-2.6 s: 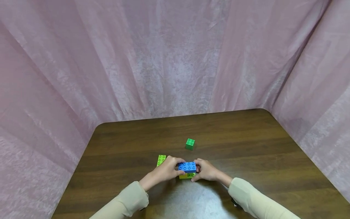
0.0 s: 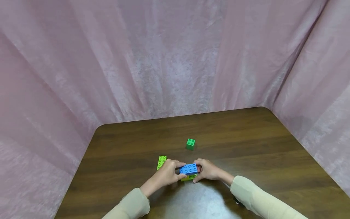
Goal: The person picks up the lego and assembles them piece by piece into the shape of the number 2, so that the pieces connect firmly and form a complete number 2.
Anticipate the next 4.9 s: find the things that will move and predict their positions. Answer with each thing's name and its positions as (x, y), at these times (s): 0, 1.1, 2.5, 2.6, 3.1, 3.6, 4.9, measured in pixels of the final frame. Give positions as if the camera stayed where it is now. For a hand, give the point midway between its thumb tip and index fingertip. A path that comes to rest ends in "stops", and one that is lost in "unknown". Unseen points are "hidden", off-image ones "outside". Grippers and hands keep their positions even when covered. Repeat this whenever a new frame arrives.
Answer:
green square lego brick: (190, 144) (190, 144) (190, 144) (190, 144) (190, 143) (187, 143) (191, 152)
right hand: (192, 176) (193, 168) (189, 143) (189, 142) (190, 143) (188, 142) (190, 152)

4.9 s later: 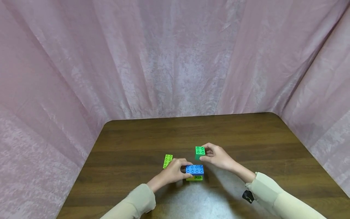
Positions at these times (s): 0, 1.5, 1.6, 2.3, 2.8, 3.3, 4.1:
green square lego brick: (200, 153) (201, 164) stops
right hand: (198, 153) (199, 165) stops

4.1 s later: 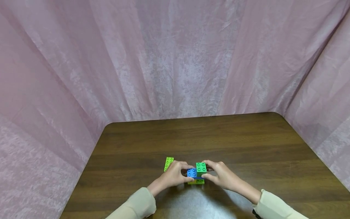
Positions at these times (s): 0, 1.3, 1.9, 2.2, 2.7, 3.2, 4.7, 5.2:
left hand: (193, 173) (193, 173) (193, 173) (192, 173) (193, 173) (192, 172) (171, 167) (169, 166)

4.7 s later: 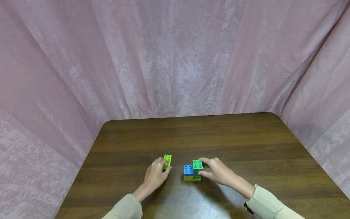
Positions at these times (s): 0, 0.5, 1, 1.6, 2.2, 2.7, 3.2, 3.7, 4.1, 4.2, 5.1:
lime green long lego piece: (167, 161) (167, 161) (167, 162) (168, 162) (169, 162) (170, 162) (169, 162) (171, 158) (175, 156) (177, 155) (186, 157)
left hand: (169, 164) (167, 164) (169, 164) (167, 164) (165, 165) (165, 165) (165, 163) (168, 160) (173, 156) (175, 156) (183, 157)

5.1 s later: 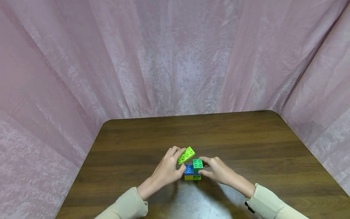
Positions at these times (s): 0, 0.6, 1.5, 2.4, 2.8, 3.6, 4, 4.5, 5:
lime green long lego piece: (186, 156) (193, 160) (196, 164) (196, 164) (196, 164) (196, 164) (196, 163) (195, 164) (197, 169)
left hand: (183, 156) (192, 160) (194, 164) (196, 163) (196, 163) (196, 162) (196, 163) (195, 164) (198, 170)

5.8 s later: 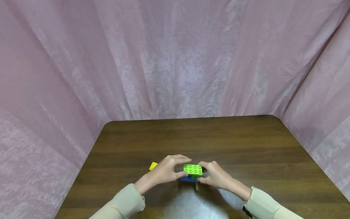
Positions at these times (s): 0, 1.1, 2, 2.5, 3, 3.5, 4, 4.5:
blue long lego brick: (189, 179) (188, 170) (189, 167) (188, 165) (188, 165) (191, 171) (191, 175) (191, 174)
green square lego brick: (197, 176) (197, 170) (197, 167) (197, 166) (196, 165) (200, 170) stops
lime green long lego piece: (193, 170) (194, 162) (195, 158) (195, 156) (195, 157) (197, 163) stops
joined yellow brick and lime lego plate: (154, 166) (154, 166) (160, 170) (165, 169) (181, 172) (194, 179) stops
left hand: (188, 167) (160, 161) (155, 167) (161, 167) (177, 169) (187, 174) stops
right hand: (195, 174) (196, 168) (196, 166) (196, 165) (195, 164) (198, 168) (198, 171) (197, 171)

